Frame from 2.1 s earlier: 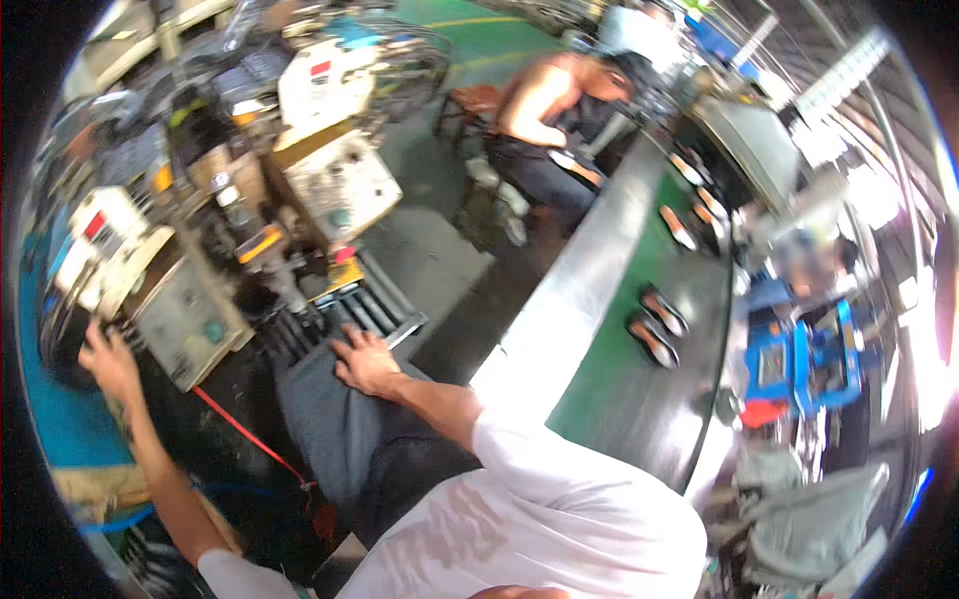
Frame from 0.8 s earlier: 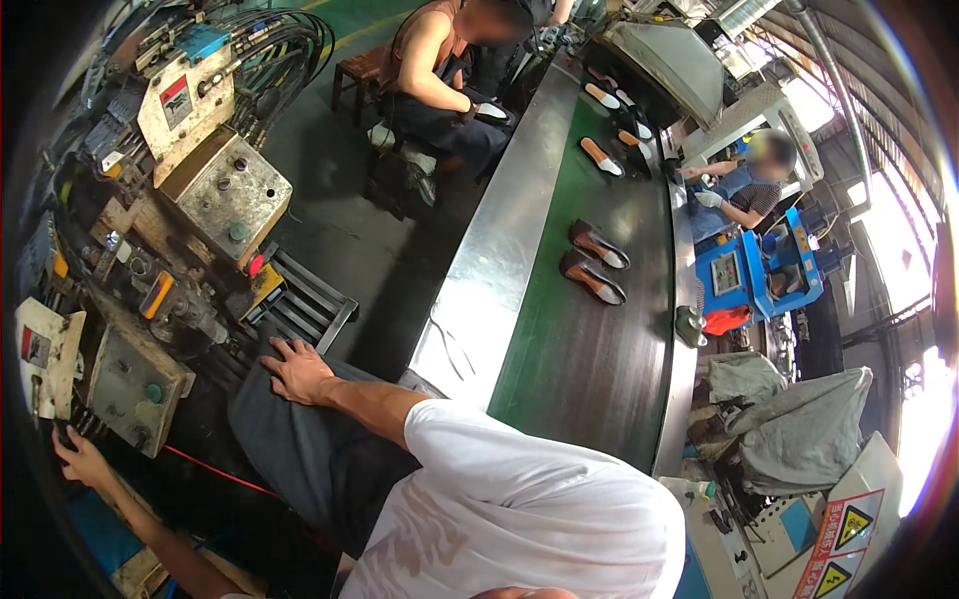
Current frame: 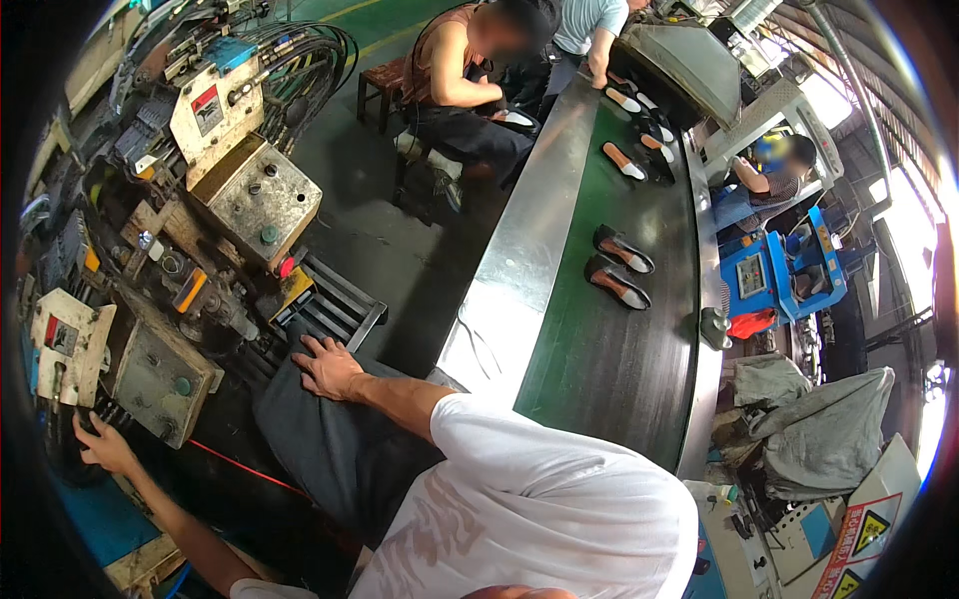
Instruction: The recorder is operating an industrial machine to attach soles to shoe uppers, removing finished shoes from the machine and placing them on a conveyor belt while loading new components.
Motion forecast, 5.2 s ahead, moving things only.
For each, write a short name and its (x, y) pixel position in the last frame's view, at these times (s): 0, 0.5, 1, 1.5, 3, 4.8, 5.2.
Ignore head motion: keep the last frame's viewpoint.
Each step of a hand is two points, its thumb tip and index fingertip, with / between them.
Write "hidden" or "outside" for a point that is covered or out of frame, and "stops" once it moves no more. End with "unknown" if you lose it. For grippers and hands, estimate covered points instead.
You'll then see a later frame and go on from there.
black shoe on last with tan and white insole: (617, 283) (617, 283) (617, 283) (617, 283) (617, 283) (437, 338) (310, 449)
left hand: (89, 410)/(74, 412) (86, 416)/(71, 418) (85, 418)/(70, 420) (87, 416)/(71, 415) (88, 417)/(72, 416) (342, 330)/(332, 297) (282, 388)/(274, 373)
right hand: (307, 379)/(296, 357) (304, 382)/(293, 360) (303, 383)/(292, 361) (305, 384)/(294, 360) (307, 384)/(296, 362) (448, 355)/(451, 326) (366, 436)/(345, 390)

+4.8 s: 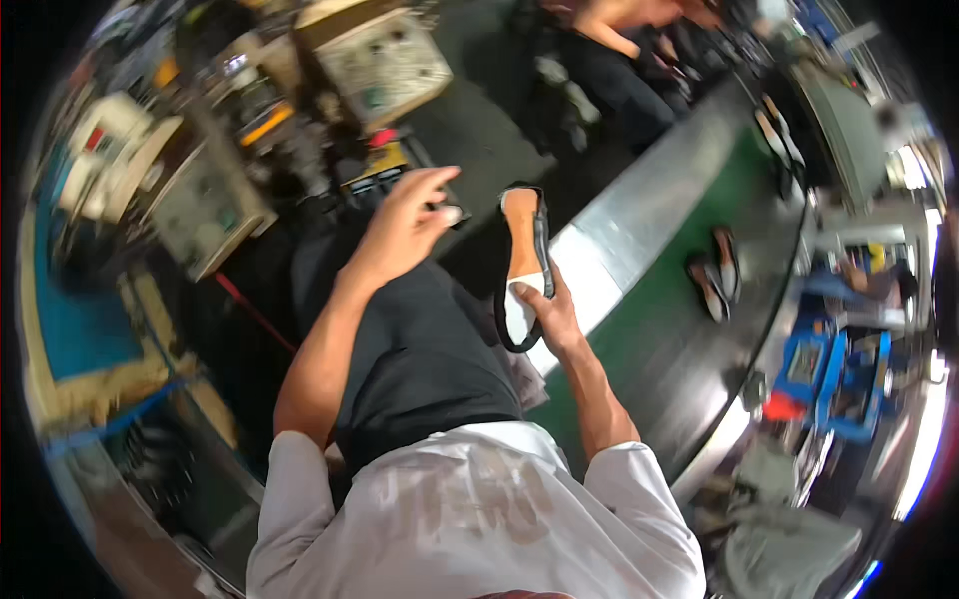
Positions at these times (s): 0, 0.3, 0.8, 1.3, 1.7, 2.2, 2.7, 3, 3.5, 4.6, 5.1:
black shoe on last with tan and white insole: (523, 267) (349, 321) (368, 310) (320, 314) (351, 318) (364, 286) (349, 229) (224, 75) (228, 75) (207, 28) (204, 26)
left hand: (425, 213)/(429, 175) (332, 249)/(330, 230) (339, 273)/(339, 252) (304, 367)/(307, 249) (390, 353)/(345, 277) (350, 233)/(333, 203) (327, 243)/(313, 227) (330, 269)/(321, 258) (327, 268)/(322, 259) (326, 272)/(322, 260) (319, 273)/(317, 261)
right hand: (522, 288)/(537, 259) (398, 334)/(399, 276) (399, 324)/(404, 281) (395, 313)/(399, 226) (389, 323)/(394, 254) (407, 317)/(398, 248) (405, 301)/(382, 252) (268, 136)/(247, 81) (250, 137)/(230, 88) (197, 73)/(188, 34) (241, 113)/(215, 76)

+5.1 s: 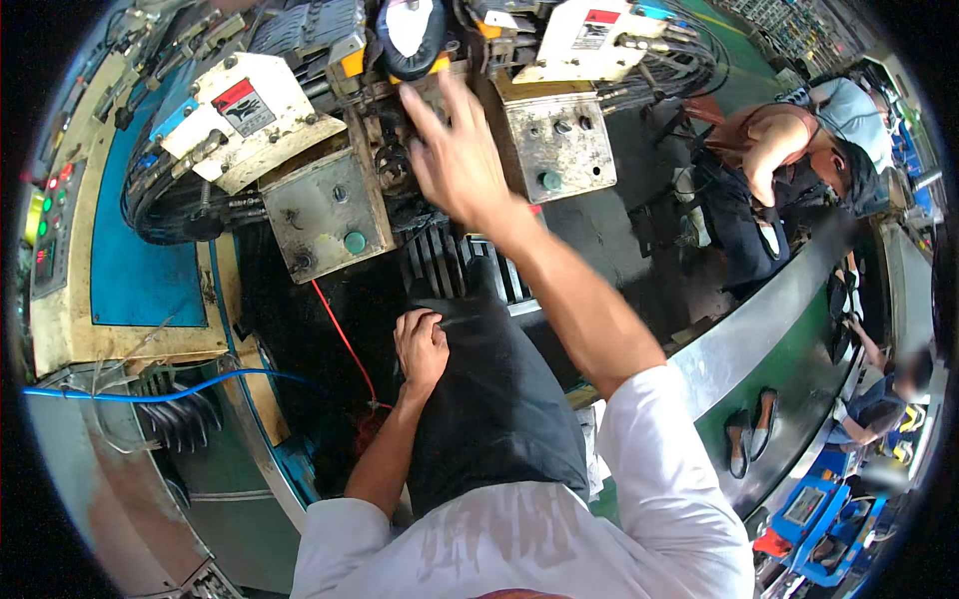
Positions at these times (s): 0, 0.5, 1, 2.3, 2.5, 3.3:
black shoe on last with tan and white insole: (745, 450) (745, 450) (740, 442) (525, 415) (526, 424) (528, 415)
left hand: (438, 328)/(440, 317) (418, 312)/(425, 300) (327, 326)/(333, 322) (495, 341)/(503, 326) (489, 364)/(507, 340) (504, 343)/(491, 315)
right hand: (432, 153)/(419, 97) (669, 500)/(683, 492) (725, 457)/(746, 446) (525, 420)/(541, 374) (549, 367)/(532, 343) (527, 463)/(516, 432)

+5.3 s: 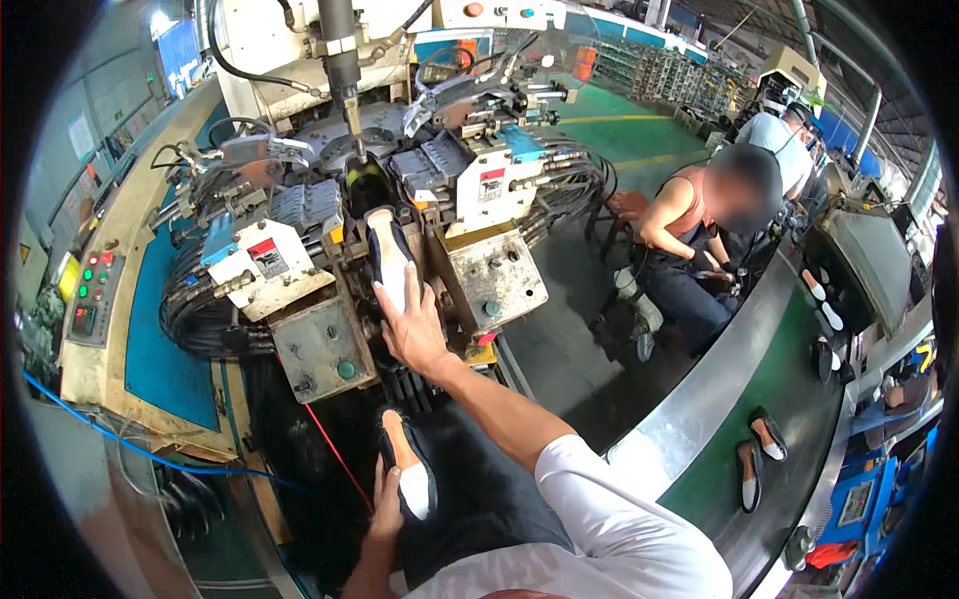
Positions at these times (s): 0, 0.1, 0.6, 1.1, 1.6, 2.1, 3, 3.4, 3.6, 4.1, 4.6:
black shoe on last with tan and white insole: (408, 466) (409, 464) (412, 469) (402, 465) (341, 532) outside outside hidden hidden hidden hidden
black shoe on last with tan and white insole: (391, 261) (385, 246) (369, 204) (369, 188) (369, 198) (370, 208) stops
black shoe on last with tan and white insole: (749, 475) (749, 475) (749, 475) (749, 475) (749, 475) (749, 475) (749, 475) (749, 475) (749, 475) (749, 475) (726, 495)
left hand: (394, 471)/(386, 451) (398, 471)/(389, 452) (403, 476)/(389, 461) (391, 477)/(380, 458) (346, 547)/(320, 529) outside outside (370, 498)/(367, 484) (469, 470)/(475, 458) (407, 457)/(418, 452) (424, 455)/(432, 450)
right hand: (390, 324)/(380, 282) (383, 312)/(373, 270) (364, 252)/(359, 210) (367, 241)/(360, 199) (455, 423)/(449, 401) (439, 404)/(433, 387) (457, 410)/(455, 400) (501, 431)/(500, 422) (623, 481)/(629, 471) (722, 535)/(742, 520) (710, 499)/(734, 499)

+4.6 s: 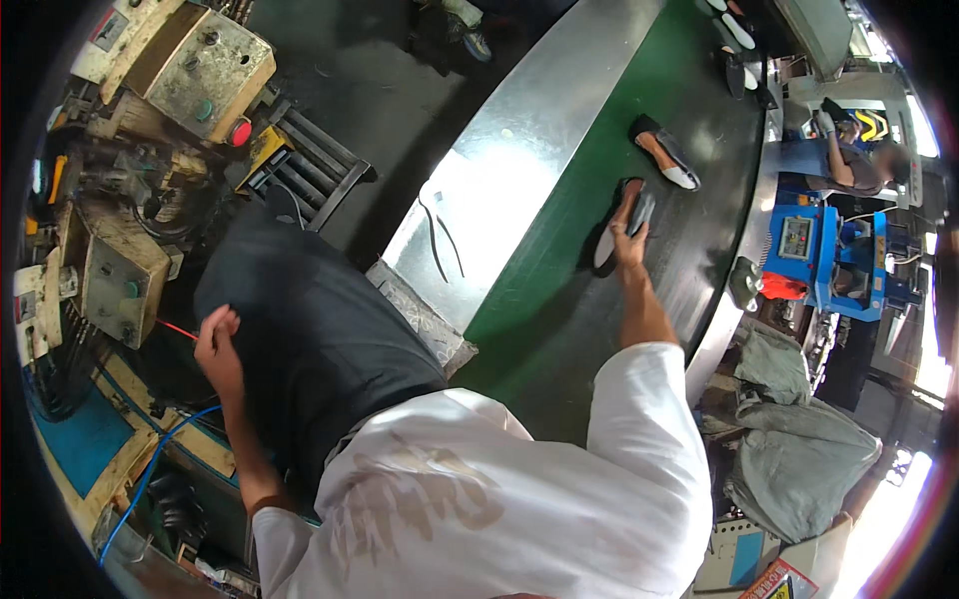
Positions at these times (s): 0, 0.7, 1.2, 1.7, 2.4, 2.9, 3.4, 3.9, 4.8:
black shoe on last with tan and white insole: hidden hidden hidden hidden hidden (61, 272) (186, 382) (209, 358) (167, 420)
black shoe on last with tan and white insole: (623, 225) (222, 351) (201, 370) (219, 331) (161, 311) (47, 197) (62, 195) (56, 166) hidden
left hand: (220, 320)/(226, 307) (234, 240)/(228, 210) (194, 318)/(185, 295) (211, 264)/(215, 257) (132, 248)/(134, 237) (66, 294)/(70, 251) (197, 394)/(199, 366) (225, 367)/(215, 346) (202, 423)/(185, 396)
right hand: (610, 220)/(645, 217) (309, 325)/(314, 251) (257, 340)/(260, 288) (296, 344)/(252, 296) (279, 319)/(242, 285) (96, 215)/(64, 192) (96, 234)/(67, 207) (82, 210)/(57, 183) unknown

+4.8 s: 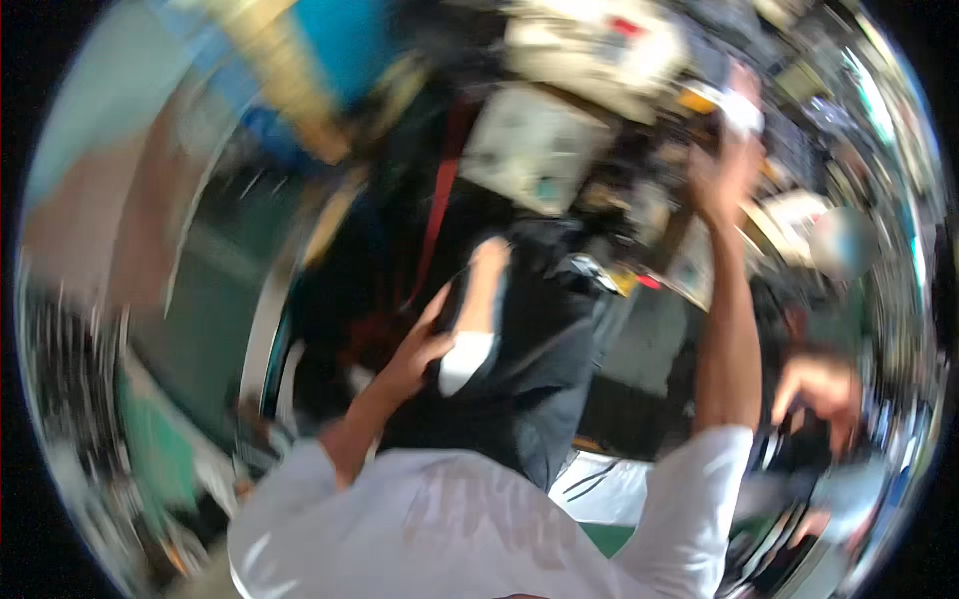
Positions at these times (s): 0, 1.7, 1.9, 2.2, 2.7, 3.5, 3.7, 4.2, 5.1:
black shoe on last with tan and white insole: (474, 317) (294, 521) (289, 522) hidden hidden hidden hidden hidden (262, 534)
black shoe on last with tan and white insole: (739, 108) (718, 117) (718, 117) (718, 117) (718, 117) (718, 117) (701, 135) (684, 174) (249, 348)
left hand: (454, 341)/(456, 287) (287, 528)/(270, 525) (248, 503)/(245, 504) (255, 333)/(257, 322) (550, 310)/(559, 300) (672, 106)/(659, 114) (686, 113)/(675, 130) (700, 162)/(694, 157) (285, 373)/(225, 351)
right hand: (696, 151)/(724, 106) (554, 290)/(554, 277) (562, 302)/(568, 288) (557, 302)/(560, 295) (573, 314)/(576, 311) (566, 303)/(568, 305) (568, 304)/(570, 307) (573, 304)/(574, 306) (584, 300)/(589, 284)

